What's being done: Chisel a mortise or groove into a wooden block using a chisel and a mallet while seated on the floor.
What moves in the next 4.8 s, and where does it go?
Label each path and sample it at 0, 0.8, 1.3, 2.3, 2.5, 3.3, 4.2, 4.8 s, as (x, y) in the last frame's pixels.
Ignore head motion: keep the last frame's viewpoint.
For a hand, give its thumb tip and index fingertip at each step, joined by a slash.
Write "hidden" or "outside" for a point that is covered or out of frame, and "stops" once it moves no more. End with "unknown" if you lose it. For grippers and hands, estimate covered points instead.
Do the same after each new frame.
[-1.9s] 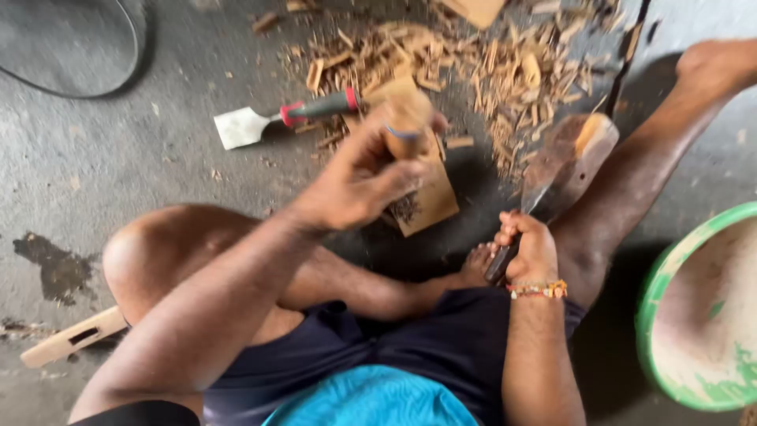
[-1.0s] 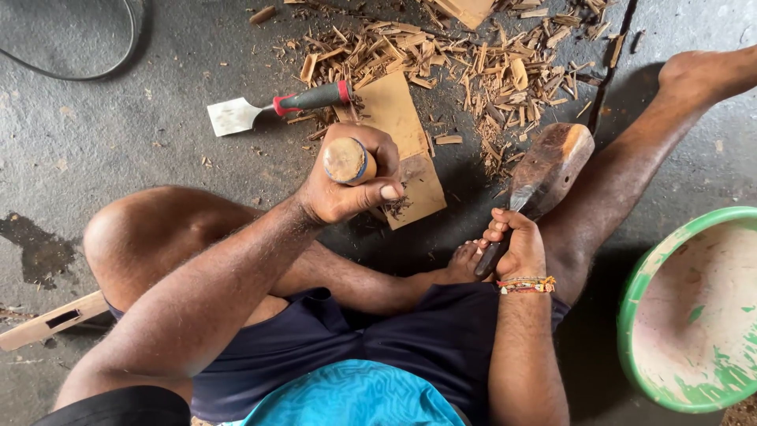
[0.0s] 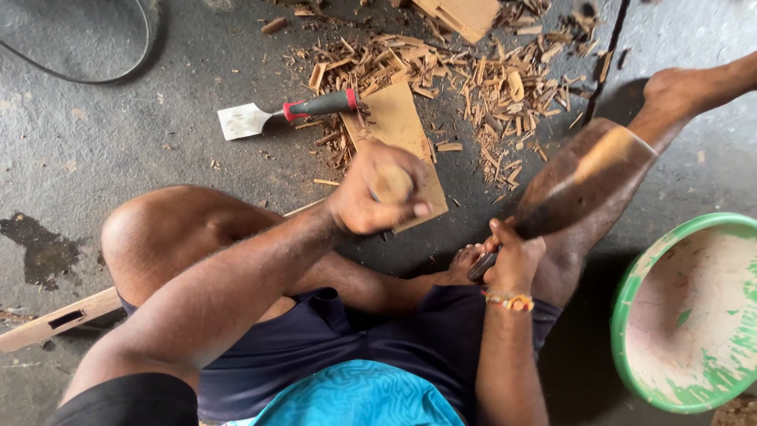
narrow chisel with wooden handle and blue band: (390, 189) (416, 169) (424, 173) (405, 130) (410, 136) (426, 164) (434, 157) (437, 143)
dark wooden mallet: (574, 187) (543, 208) outside (736, 322) (736, 330) (597, 172) outside outside
left hand: (426, 210)/(412, 195) (464, 188)/(463, 169) (465, 191)/(458, 181) (455, 156)/(447, 140) (458, 162)/(451, 148) (457, 177)/(461, 160) (461, 182)/(448, 170) (465, 167)/(455, 158)
right hand: (494, 222)/(504, 227) (741, 247)/outside (708, 295)/outside (585, 259)/(618, 278) (581, 263)/(617, 284) (621, 232)/(676, 209) outside (678, 262)/(711, 263)

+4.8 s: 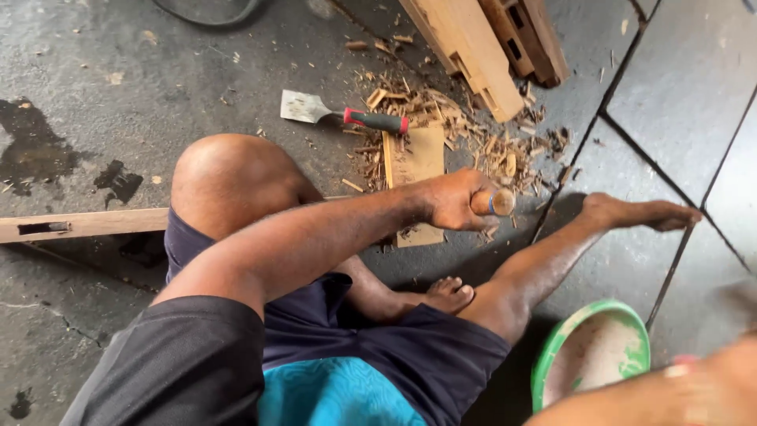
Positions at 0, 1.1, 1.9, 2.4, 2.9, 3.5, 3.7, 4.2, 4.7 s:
narrow chisel with wooden handle and blue band: (478, 204) (471, 198) (483, 226) (479, 248) (472, 257) (477, 281) (478, 266) (478, 266) (469, 260)
dark wooden mallet: (739, 305) (587, 285) (631, 335) (664, 374) (608, 344) (596, 356) (647, 401) (549, 304) (550, 353)
long wooden rail with mortise slots: (148, 220) (148, 220) (148, 220) (148, 220) (148, 220) (148, 220) (148, 220) (148, 220) (153, 197)
left hand: (489, 228)/(480, 219) (476, 222)/(475, 215) (489, 246)/(490, 235) (485, 268)/(481, 258) (478, 275)/(475, 267) (480, 297)/(477, 282) (424, 266)/(451, 201) (422, 297)/(408, 203) (508, 289)/(486, 274)
right hand: (600, 331)/(617, 335) (541, 322)/(562, 324) unknown

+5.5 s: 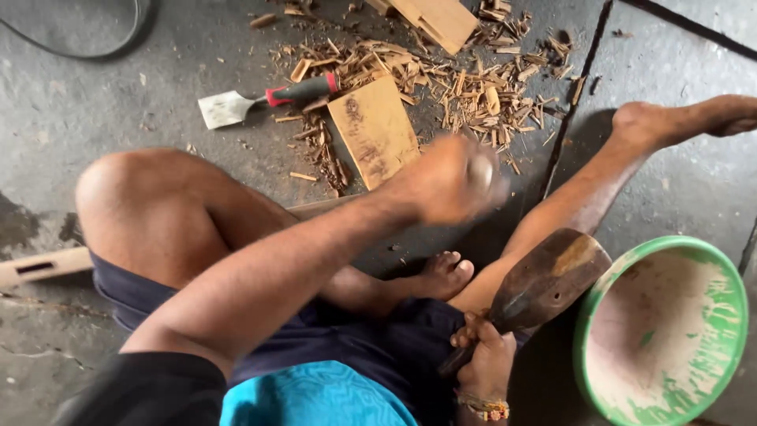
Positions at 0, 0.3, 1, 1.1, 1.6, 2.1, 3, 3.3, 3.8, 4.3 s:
narrow chisel with wooden handle and blue band: (471, 175) (381, 226) (355, 111) (261, 123) (259, 163) (256, 182) stops
wide chisel with red and black handle: (269, 97) (269, 97) (269, 97) (269, 97) (269, 97) (268, 122) (427, 237) (410, 274) (407, 274) (403, 269)
dark wooden mallet: (542, 286) (529, 282) (515, 264) (518, 263) (511, 263) (510, 263) (520, 264) (513, 256) (508, 251) (525, 254)
long wooden rail with mortise slots: (73, 260) (61, 274) (297, 234) stops
left hand: (488, 192)/(465, 188) (423, 240)/(404, 223) (357, 126)/(319, 124) (315, 129)/(307, 132) (321, 184)/(317, 164) (314, 128)/(307, 94) (455, 278)/(439, 256) (435, 355)/(444, 337) (429, 353)/(440, 334) (425, 348)/(441, 327)
right hand: (471, 315)/(480, 317) (464, 315)/(472, 317) (464, 309)/(471, 309) (462, 310)/(469, 310) (462, 306)/(470, 311) (462, 304)/(471, 306) (470, 309)/(474, 313) (462, 307)/(455, 292) (469, 295)/(458, 284) (478, 307)/(468, 297)

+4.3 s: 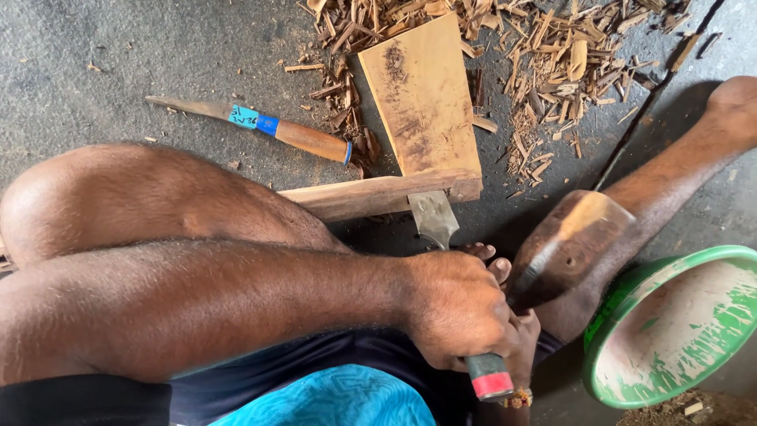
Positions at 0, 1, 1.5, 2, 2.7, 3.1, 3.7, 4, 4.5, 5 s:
wide chisel with red and black handle: (459, 288) (470, 310) (502, 299) (480, 300) (457, 305) (446, 308) (457, 307) (517, 261) (521, 248) (508, 246)
dark wooden mallet: (565, 252) hidden hidden outside outside outside outside outside (643, 362) (608, 305)
left hand: (461, 366)/(483, 346) (494, 367)/(507, 349) (511, 323)/(517, 301) (484, 303)/(493, 286) (466, 332)/(493, 321) (455, 353)/(468, 340) (471, 344)/(483, 336) (527, 283)/(535, 264) (534, 266)/(524, 250) (514, 268)/(519, 251)

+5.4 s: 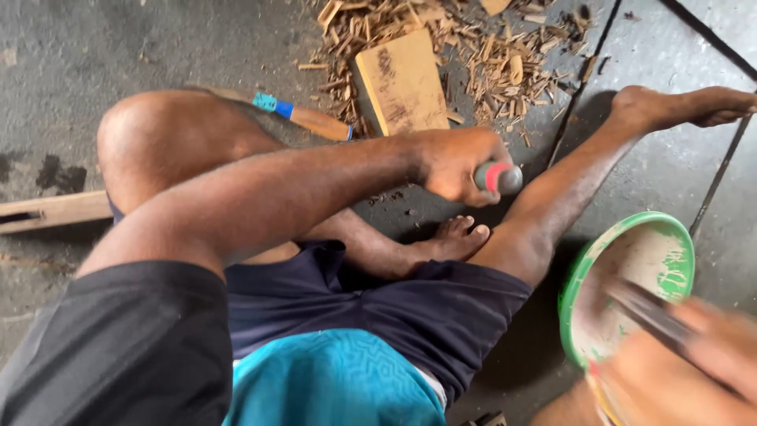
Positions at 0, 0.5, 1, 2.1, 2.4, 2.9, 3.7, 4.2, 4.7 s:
wide chisel with red and black handle: (480, 176) (477, 177) (481, 183) (490, 174) (496, 88) (554, 31) (522, 68) (517, 91) (504, 130)
dark wooden mallet: (662, 322) (686, 318) (675, 328) (594, 261) (556, 241) (554, 227) (554, 229) (592, 242) (669, 208)
left hand: (492, 202)/(487, 191) (488, 201)/(486, 190) (489, 206)/(483, 194) (484, 202)/(479, 193) (464, 160)/(473, 135) (518, 155)/(515, 126) (507, 165)/(488, 157) (513, 174)/(498, 167) (497, 188)/(489, 176)
right hand: (697, 332)/(707, 345) (621, 284)/(627, 294) (574, 255)/(595, 255) (524, 282)/(538, 285) (504, 278)/(517, 275) (505, 270)/(515, 269) (503, 272)/(512, 272) (514, 273)/(525, 275) (623, 239)/(646, 246)

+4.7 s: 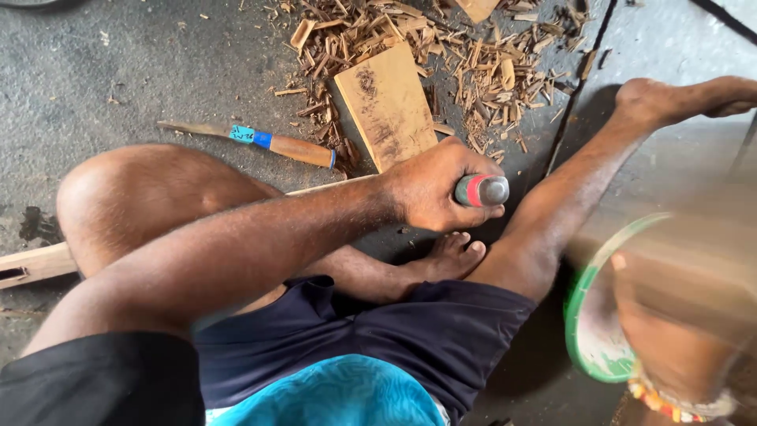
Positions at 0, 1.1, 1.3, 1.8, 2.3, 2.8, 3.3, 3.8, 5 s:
narrow chisel with wooden handle and blue band: (260, 140) (260, 140) (260, 140) (260, 140) (260, 140) (355, 117) (486, 131) (447, 142) (455, 189)
wide chisel with red and black handle: (466, 189) (470, 158) (457, 199) (477, 201) (244, 48) stops
dark wooden mallet: (680, 237) (610, 303) (557, 225) (569, 228) (541, 231) (533, 226) (533, 219) (529, 221) (709, 374)
left hand: (486, 218)/(478, 204) (509, 198)/(501, 186) (479, 227)/(496, 211) (479, 221)/(497, 202) (279, 93)/(284, 45) (359, 130)/(350, 105) (473, 144)/(492, 87) (463, 165)/(450, 154) (476, 212)/(479, 192)
right hand: (628, 271)/(656, 278) (670, 317)/(689, 304) (600, 292)/(623, 281) (526, 278)/(550, 281) (501, 269)/(508, 272) (495, 261)/(502, 265) (495, 255)/(503, 261) (492, 257)/(499, 259) (577, 289)/(612, 274)

